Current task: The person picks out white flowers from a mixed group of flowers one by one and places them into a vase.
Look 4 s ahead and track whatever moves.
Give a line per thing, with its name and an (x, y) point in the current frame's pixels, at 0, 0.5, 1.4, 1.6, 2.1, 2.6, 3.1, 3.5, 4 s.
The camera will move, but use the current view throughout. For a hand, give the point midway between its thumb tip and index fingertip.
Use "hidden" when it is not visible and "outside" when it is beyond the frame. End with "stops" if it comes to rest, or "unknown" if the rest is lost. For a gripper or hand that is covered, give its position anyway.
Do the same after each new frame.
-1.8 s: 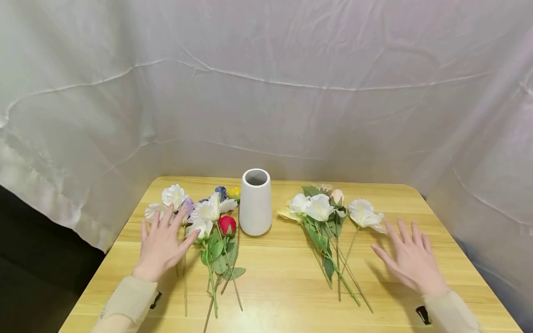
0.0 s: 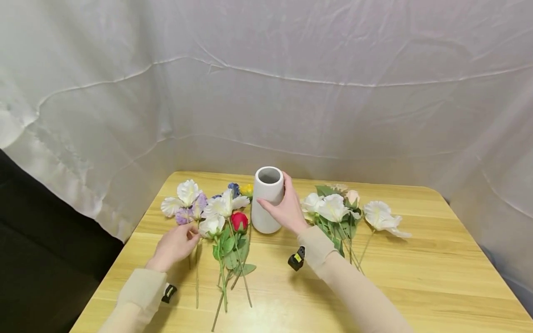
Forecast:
white ceramic vase: (267, 202) (280, 204) stops
white iris flower: (185, 197) (185, 197) (185, 197) (184, 197) (184, 195) (184, 190) (178, 172) (189, 150) (206, 116)
left hand: (201, 235) (192, 232) (195, 220) (195, 218) (193, 216) (191, 211) (192, 195) (200, 175) (223, 143)
right hand: (270, 185) (282, 187) stops

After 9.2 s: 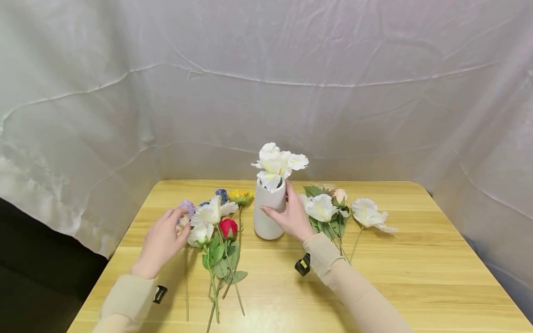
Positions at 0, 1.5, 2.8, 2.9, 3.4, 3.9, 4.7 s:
white iris flower: (214, 214) (216, 214) (208, 203) (207, 200) (204, 187) (197, 164) (178, 105)
left hand: (192, 217) (231, 244) (221, 228) (219, 226) (214, 211) (211, 190) (212, 134)

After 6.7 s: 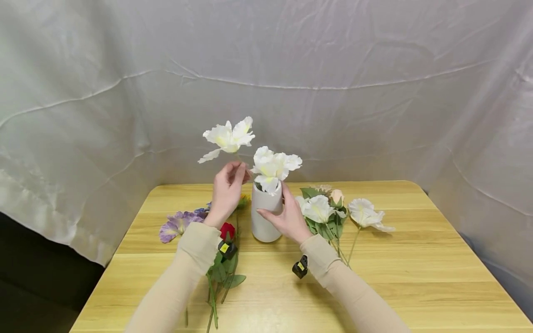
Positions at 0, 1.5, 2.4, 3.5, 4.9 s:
white iris flower: (230, 142) (247, 155) (251, 160) stops
left hand: (248, 166) (254, 176) (255, 178) (232, 202) (214, 270)

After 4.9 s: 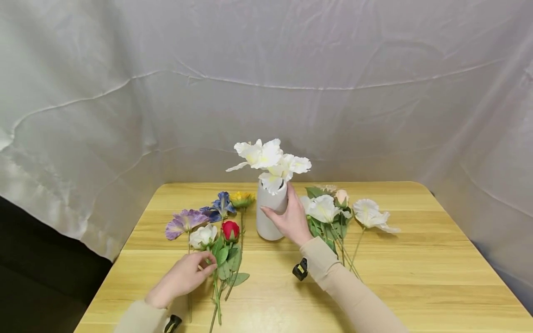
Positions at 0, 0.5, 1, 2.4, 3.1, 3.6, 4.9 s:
white rose with leaves: (205, 240) (205, 240) (207, 233) (206, 229) (200, 221) (196, 202) (206, 144)
left hand: (219, 267) (220, 271) (214, 262) (209, 248) (202, 242) (204, 225) (229, 166)

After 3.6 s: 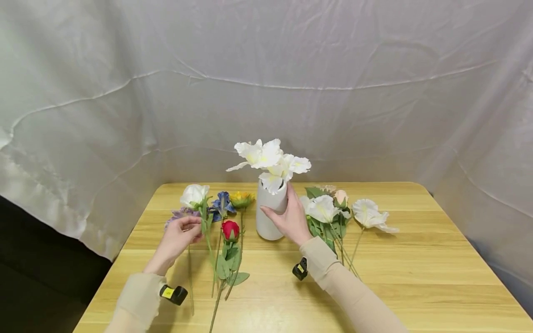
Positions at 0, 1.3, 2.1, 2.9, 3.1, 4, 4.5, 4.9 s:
white rose with leaves: (197, 202) (207, 144) (200, 133) (210, 142) (212, 147) (232, 153) (230, 156) (229, 157)
left hand: (204, 225) (230, 166) (231, 150) (237, 159) (238, 162) (256, 171) (254, 175) (252, 176)

